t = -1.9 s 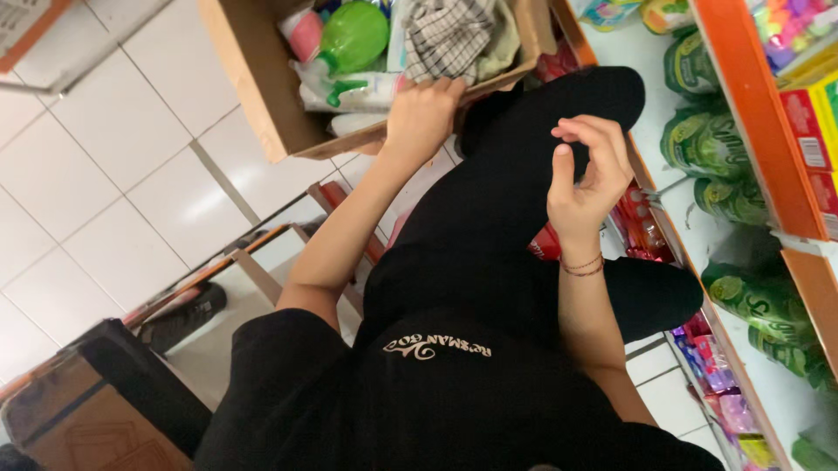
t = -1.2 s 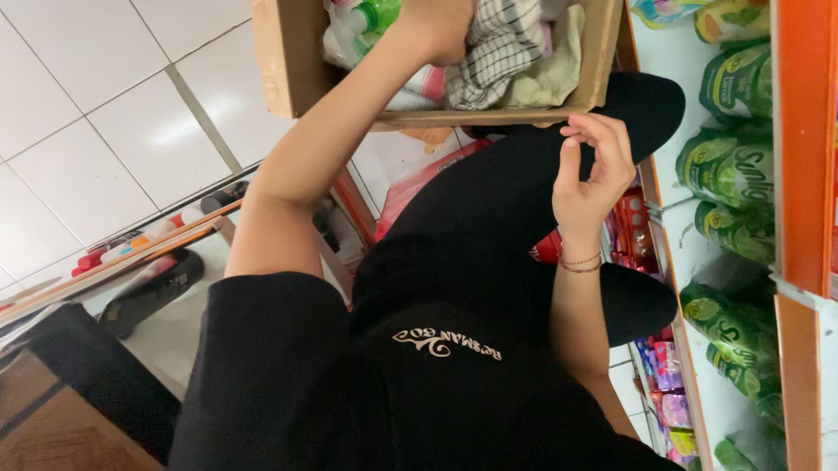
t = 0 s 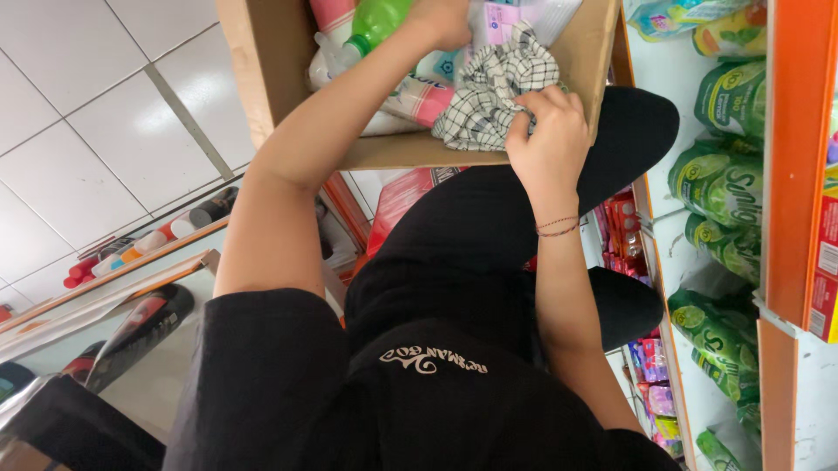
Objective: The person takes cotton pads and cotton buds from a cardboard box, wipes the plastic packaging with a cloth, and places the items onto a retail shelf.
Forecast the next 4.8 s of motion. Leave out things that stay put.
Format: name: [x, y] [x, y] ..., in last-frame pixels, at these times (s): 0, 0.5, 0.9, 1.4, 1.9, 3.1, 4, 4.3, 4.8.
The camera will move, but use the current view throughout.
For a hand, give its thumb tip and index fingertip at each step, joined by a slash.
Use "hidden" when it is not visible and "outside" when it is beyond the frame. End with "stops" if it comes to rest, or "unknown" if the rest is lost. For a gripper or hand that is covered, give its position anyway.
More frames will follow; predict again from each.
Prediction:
white and blue Modis facial cotton pack: [452, 59] [507, 75] [572, 94] [704, 132] [652, 164] [686, 301] [692, 294] [735, 287] [686, 286]
pale green cloth: hidden hidden hidden hidden [536, 109] [626, 336] [781, 286] [692, 327] [655, 298]
checkered cloth: [495, 92] [489, 100] [502, 101] [461, 65] stops
right hand: [526, 114]/[518, 104] [520, 124]/[511, 112] [514, 124]/[544, 79] [702, 196]/[704, 144] [627, 235]/[635, 188] [709, 325]/[722, 291] [690, 322]/[702, 289] [764, 352]/[746, 297] [763, 356]/[755, 299]

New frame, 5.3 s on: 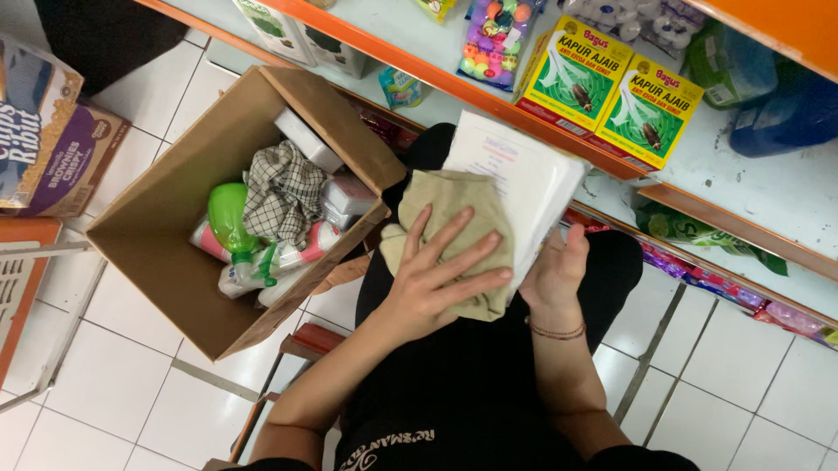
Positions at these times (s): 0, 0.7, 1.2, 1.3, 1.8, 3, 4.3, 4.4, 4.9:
white and blue Modis facial cotton pack: [517, 190] [520, 193] [505, 205] [482, 199] [458, 219] [454, 180] [436, 181] [435, 183] [457, 185]
pale green cloth: [452, 238] [446, 207] [428, 164] [393, 159] [374, 165] [301, 210] [305, 226] stops
checkered cloth: [283, 191] [283, 191] [283, 191] [283, 191] [283, 191] [283, 191] [271, 164] [255, 190] [317, 235]
left hand: [490, 292]/[508, 271] [479, 253]/[491, 205] [458, 233]/[483, 167] [406, 199]/[435, 132] [395, 218]/[420, 160] [290, 174]/[303, 168] [266, 166]/[245, 155] [248, 196]/[221, 179] [347, 256]/[310, 215]
right hand: [558, 228]/[523, 192] [526, 241]/[524, 191] [495, 245]/[509, 183] [483, 248]/[497, 187] [458, 254]/[470, 196] [502, 200]/[485, 162] [460, 201]/[456, 169] [455, 203]/[453, 172] [446, 216]/[429, 196]

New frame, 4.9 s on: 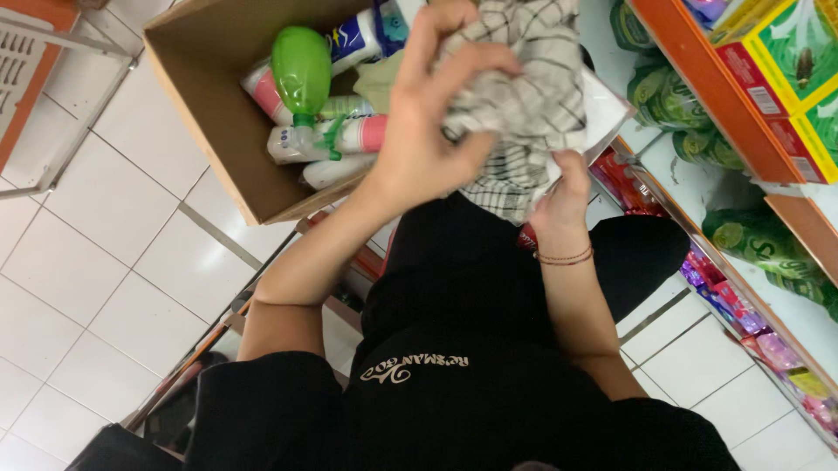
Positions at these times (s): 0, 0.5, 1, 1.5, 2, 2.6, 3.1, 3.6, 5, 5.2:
white and blue Modis facial cotton pack: [592, 115] [614, 143] [476, 111] [560, 146] [563, 158] [583, 150] [568, 186] [579, 191] [531, 148] [576, 139]
checkered cloth: [513, 102] [544, 125] [582, 139] [591, 188] [443, 134] [533, 173] [604, 97] [622, 101] [477, 57] [477, 57]
left hand: [492, 142]/[491, 70] [535, 194]/[557, 158] [549, 219]/[571, 177] [542, 247]/[563, 230] [413, 199]/[445, 144] [498, 248]/[509, 242] [556, 175]/[576, 124] [563, 174]/[573, 122] [438, 88]/[435, 46] [521, 154]/[528, 80]
right hand: [562, 144]/[546, 113] [569, 162]/[546, 127] [561, 160]/[556, 126] [577, 195]/[542, 163] [589, 217]/[565, 159] [588, 204]/[567, 161] [562, 220]/[560, 176] [564, 234]/[583, 172] [546, 207]/[533, 152] [566, 197]/[571, 143]

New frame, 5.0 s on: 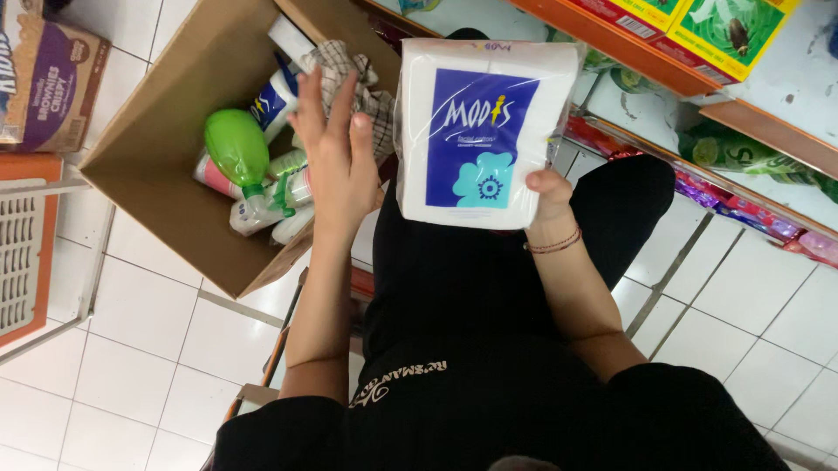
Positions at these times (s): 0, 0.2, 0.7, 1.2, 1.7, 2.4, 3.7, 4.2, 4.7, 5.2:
white and blue Modis facial cotton pack: [484, 131] [506, 110] [524, 184] [612, 271] outside outside outside hidden hidden hidden
pink Selection cotton pack: [291, 39] [291, 39] [291, 39] [291, 39] [291, 39] [291, 39] [291, 39] [291, 39] [291, 39] outside
left hand: [366, 122]/[352, 87] [449, 151]/[433, 81] [498, 145]/[493, 71] [632, 238]/[653, 173] [726, 286]/outside outside [785, 77]/outside [356, 33]/outside outside outside
right hand: [527, 179]/[497, 130] [537, 163]/[528, 107] [505, 225]/[590, 161] [520, 277]/[625, 244] [753, 284]/outside outside outside outside outside outside

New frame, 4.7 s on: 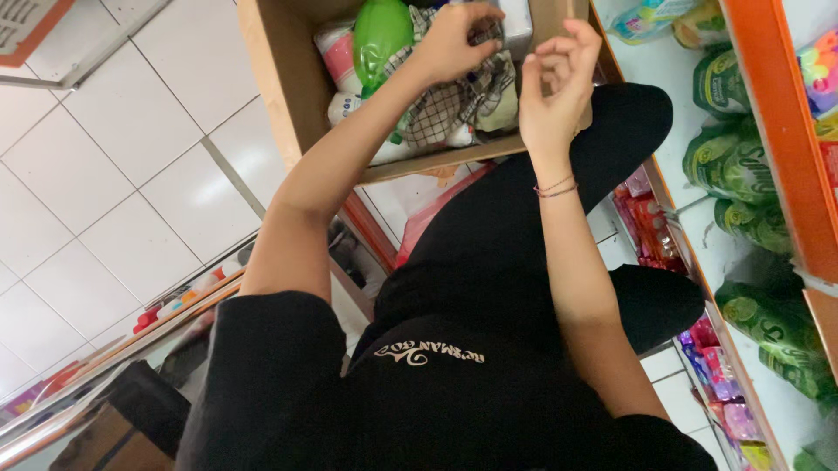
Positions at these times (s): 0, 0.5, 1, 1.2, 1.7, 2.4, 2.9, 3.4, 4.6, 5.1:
open cardboard box: [412, 79] [412, 79] [412, 79] [412, 79] [412, 79] [417, 73] [430, 32] [446, 36] [425, 15] [434, 17]
pink Selection cotton pack: [516, 22] [515, 6] outside [544, 25] [572, 16] outside outside outside [522, 6] [527, 19]
left hand: [498, 46]/[499, 8] [513, 35]/outside [467, 31]/outside [473, 106]/[478, 38] [534, 103]/outside [330, 143]/[293, 77] [317, 76]/outside [314, 55]/outside [283, 25]/outside outside
right hand: [527, 50]/[564, 11] [540, 42]/[572, 1] [545, 62]/[566, 17] [533, 84]/[553, 26] [592, 83]/[616, 30] [559, 59]/[624, 27] [553, 6]/outside [543, 7]/outside [507, 34]/[552, 6] [504, 38]/[553, 9]

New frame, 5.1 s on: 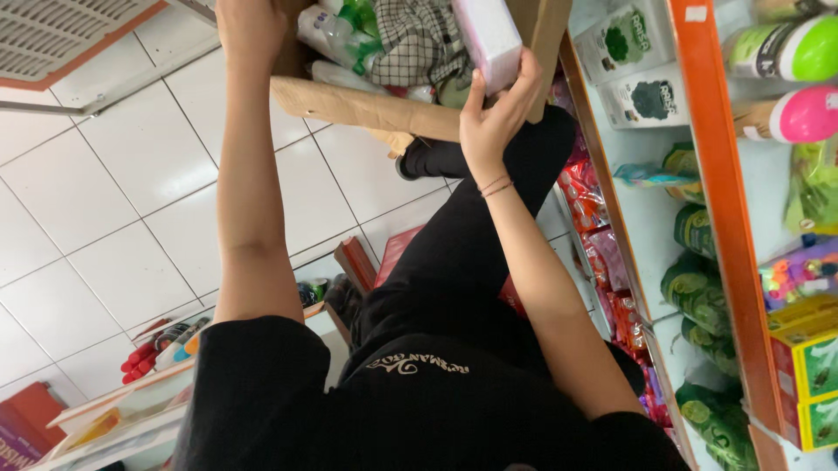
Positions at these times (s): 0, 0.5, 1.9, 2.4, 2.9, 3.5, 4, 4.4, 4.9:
open cardboard box: [412, 55] hidden [412, 43] [367, 25] stops
pale green cloth: [454, 92] [454, 92] [454, 92] [454, 92] [454, 92] [463, 69] hidden [633, 268] [636, 286]
checkered cloth: [419, 42] [419, 42] [419, 42] [416, 46] [348, 2] [407, 35] stops
pink Selection cotton pack: [487, 37] [462, 49] [463, 43] [515, 60] [556, 79] [527, 127] [545, 157] [564, 184] [576, 220]
right hand: [473, 68]/[519, 44] [459, 93]/[502, 67] [459, 93]/[504, 70] [513, 106]/[548, 83] [559, 126]/[579, 107] [560, 159]/[561, 116] [570, 188]/[593, 118] [562, 216]/[580, 138] [597, 230]/[588, 159]

